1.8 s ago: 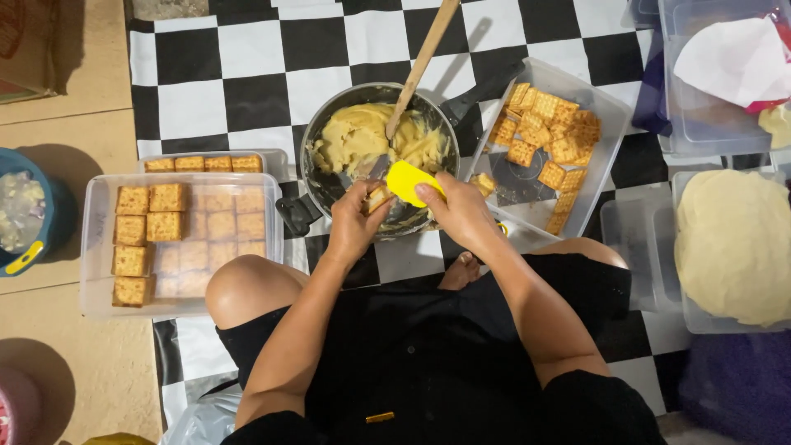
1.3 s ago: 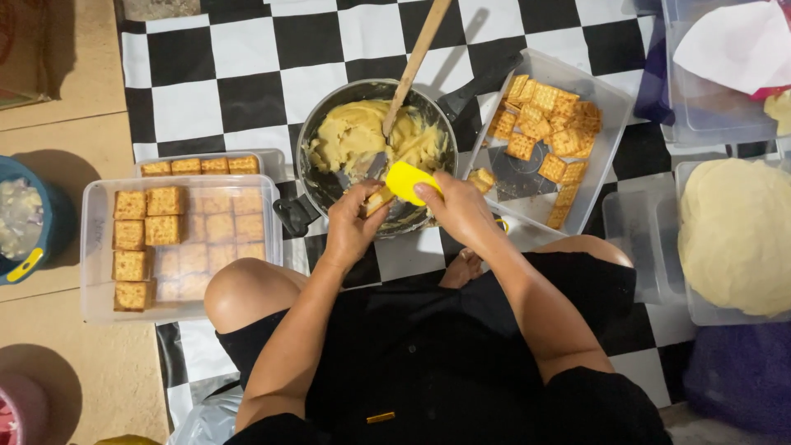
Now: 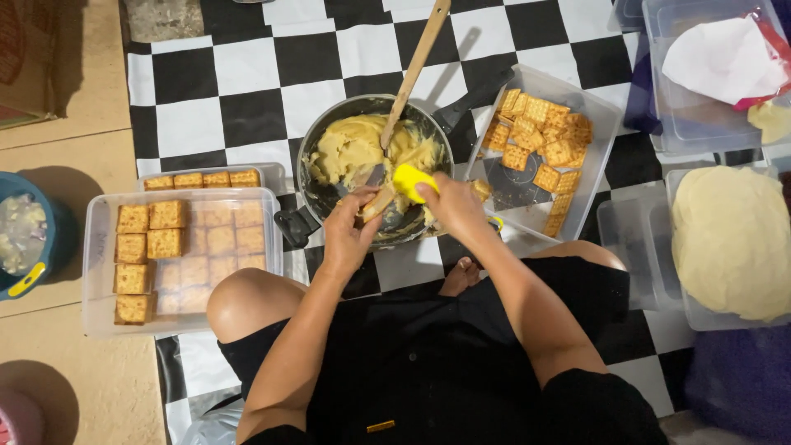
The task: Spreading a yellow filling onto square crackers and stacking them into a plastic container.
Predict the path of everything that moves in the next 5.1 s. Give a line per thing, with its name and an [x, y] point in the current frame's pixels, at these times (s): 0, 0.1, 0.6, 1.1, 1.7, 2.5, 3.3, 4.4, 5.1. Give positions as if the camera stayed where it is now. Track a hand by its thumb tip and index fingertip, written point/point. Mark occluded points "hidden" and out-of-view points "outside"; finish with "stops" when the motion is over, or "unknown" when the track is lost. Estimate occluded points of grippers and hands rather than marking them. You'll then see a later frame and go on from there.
yellow silicone spatula: [417, 184] [431, 179] [471, 181] [400, 197] [450, 179] [399, 194] [452, 182] [409, 187] [473, 189]
filled cracker sandwich: [378, 201] [380, 200] [368, 201] [368, 205] [370, 199] [368, 205] [367, 199] [370, 201] [333, 187]
left hand: [386, 212]/[374, 197] [387, 206]/[374, 194] [385, 208]/[366, 193] [381, 208]/[370, 195] [380, 207]/[363, 192] [380, 211]/[369, 198] [378, 201]/[358, 192] [379, 208]/[372, 190] [320, 176]/[332, 181]
right hand: [418, 186]/[433, 190] [433, 180]/[448, 184] [475, 180]/[490, 186] [400, 199]/[420, 208] [450, 176]/[459, 184] [401, 196]/[419, 203] [456, 181]/[465, 190] [412, 192]/[426, 196] [478, 188]/[492, 192]

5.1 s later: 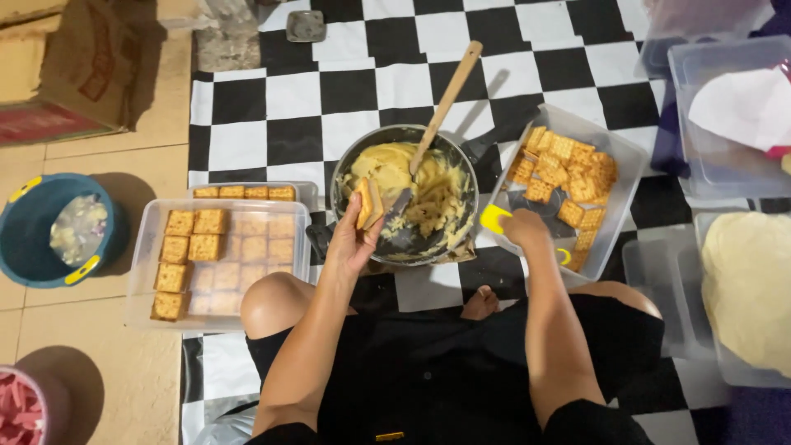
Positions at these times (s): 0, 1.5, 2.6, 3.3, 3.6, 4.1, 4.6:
yellow silicone spatula: [497, 220] [443, 208] [417, 222] [463, 202] [480, 215] [436, 211] [437, 211]
filled cracker sandwich: [367, 204] [399, 219] [386, 222] [385, 211] [386, 218] [396, 216] [400, 218]
left hand: [356, 193]/[366, 199] [413, 233]/[397, 202] [395, 223]/[393, 211] [397, 220]/[379, 205] [399, 223]/[376, 201] [404, 226]/[395, 208] [405, 225]/[399, 211]
right hand: [503, 219]/[516, 224] [417, 229]/[431, 210] [419, 226]/[434, 239] [462, 204]/[477, 207] [482, 219]/[493, 225] [437, 216]/[449, 219] [440, 216]/[451, 221]

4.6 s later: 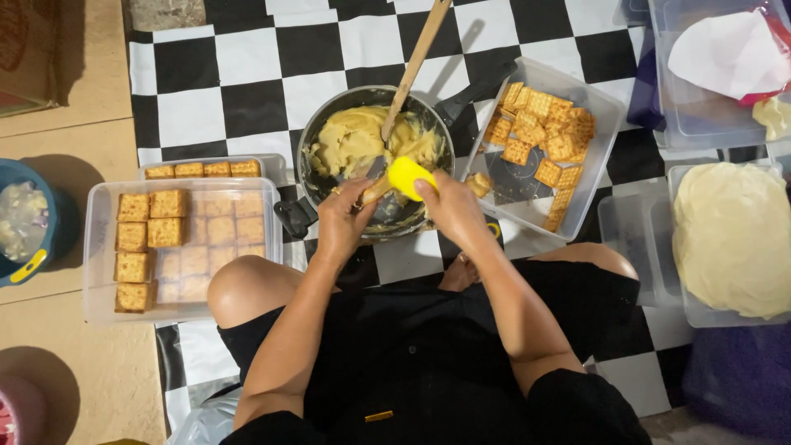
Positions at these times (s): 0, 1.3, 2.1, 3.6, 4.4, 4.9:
yellow silicone spatula: [413, 179] [399, 187] [425, 173] [420, 174] [414, 176] [410, 197]
filled cracker sandwich: [374, 190] [361, 192] [360, 192] [333, 181] [192, 269] [185, 250]
left hand: [380, 198]/[372, 183] [374, 199]/[366, 179] [376, 201]/[358, 182] [316, 174]/[329, 170] [188, 267]/[194, 279] [174, 258]/[181, 266]
right hand: [416, 185]/[429, 188] [400, 192]/[413, 200] [427, 180]/[442, 188] [431, 178]/[441, 178] [425, 192]/[428, 178] [406, 207]/[405, 192]

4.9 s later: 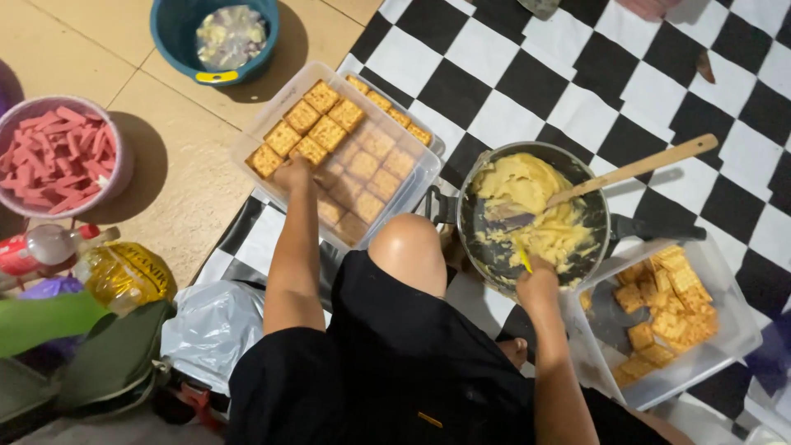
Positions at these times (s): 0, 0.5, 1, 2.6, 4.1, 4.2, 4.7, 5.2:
filled cracker sandwich: [308, 152] [338, 159] stops
left hand: [296, 151]/[293, 160] [295, 162]/[272, 156] [553, 255]/[559, 229] [543, 275]/[552, 267] [525, 274]/[532, 253] [519, 271]/[526, 249] unknown
right hand: [526, 271]/[530, 256] [575, 297]/[579, 282] [618, 415]/[608, 399] [541, 340]/[535, 347] [657, 327]/[663, 315] [657, 331]/[662, 319] [621, 276]/[637, 258] [656, 271]/[677, 265]

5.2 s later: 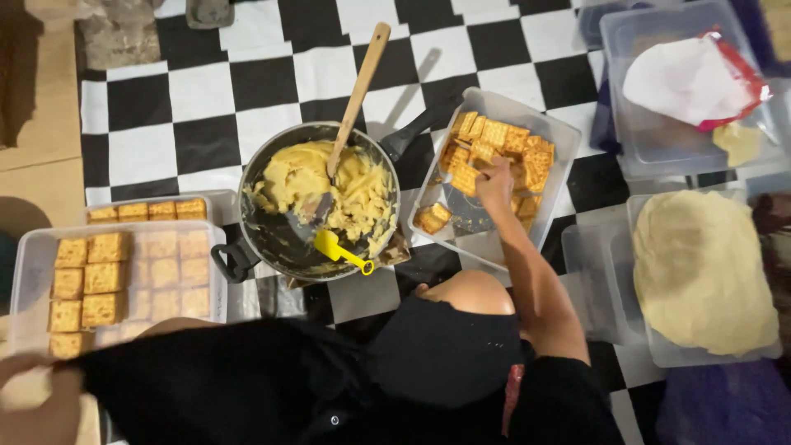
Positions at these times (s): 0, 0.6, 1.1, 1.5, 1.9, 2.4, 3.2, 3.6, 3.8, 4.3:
yellow silicone spatula: [337, 250] [337, 250] [337, 250] [336, 266] [380, 211] [415, 237] [368, 195] [363, 220] [361, 240] [321, 250]
single square cracker: [484, 156] [407, 200] [253, 253] [258, 246] [247, 248] [244, 247] [245, 244] [247, 241] [246, 240] [234, 248]
left hand: [81, 359]/[62, 327] [392, 300]/[377, 280] [242, 247]/[234, 238] [260, 253]/[249, 241] [248, 250]/[240, 243] [244, 248]/[238, 242] [243, 247]/[240, 239] [243, 244]/[241, 236] [243, 243]/[239, 234] [233, 249]/[229, 242]
right hand: [480, 177]/[491, 160] [428, 207]/[435, 176] [357, 251]/[361, 238] [373, 260]/[373, 259] [412, 193]/[419, 190] [446, 226]/[454, 228] [375, 200]/[376, 206] [387, 209]/[388, 212] [381, 229]/[385, 227] [350, 238]/[362, 244]

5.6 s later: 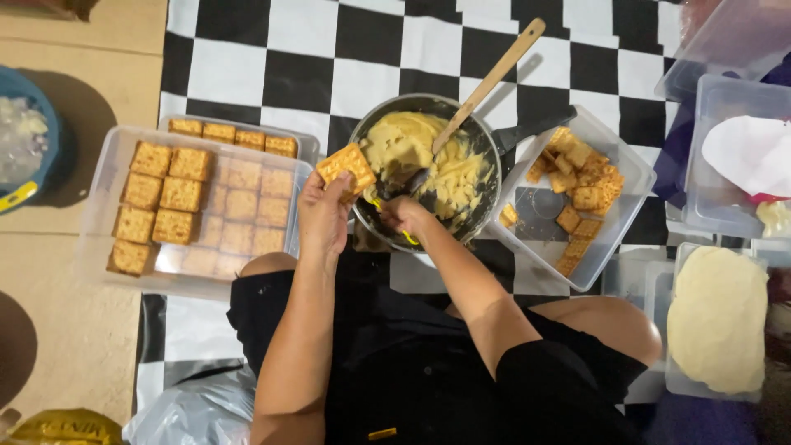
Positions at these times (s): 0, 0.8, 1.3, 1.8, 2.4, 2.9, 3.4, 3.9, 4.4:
yellow silicone spatula: [378, 204] [481, 173] [461, 195] [458, 203] [479, 209] [459, 204] [447, 200] [427, 218] [438, 182]
single square cracker: [346, 171] [410, 171] [429, 193] [408, 198] [405, 199] [382, 180] [365, 166] stops
left hand: [345, 173]/[337, 162] [396, 173]/[399, 162] [411, 183]/[421, 175] [388, 185]/[400, 179] [385, 183]/[399, 174] [362, 170]/[377, 160] [344, 165]/[357, 150] [342, 164]/[354, 149] [347, 171]/[359, 154]
right hand: [385, 203]/[383, 213] [483, 189]/[479, 187] [483, 213]/[473, 195] [489, 220]/[478, 214] [499, 215]/[494, 224] [474, 207]/[481, 203] [459, 194]/[464, 196] [431, 210]/[445, 213] [450, 184]/[456, 195]

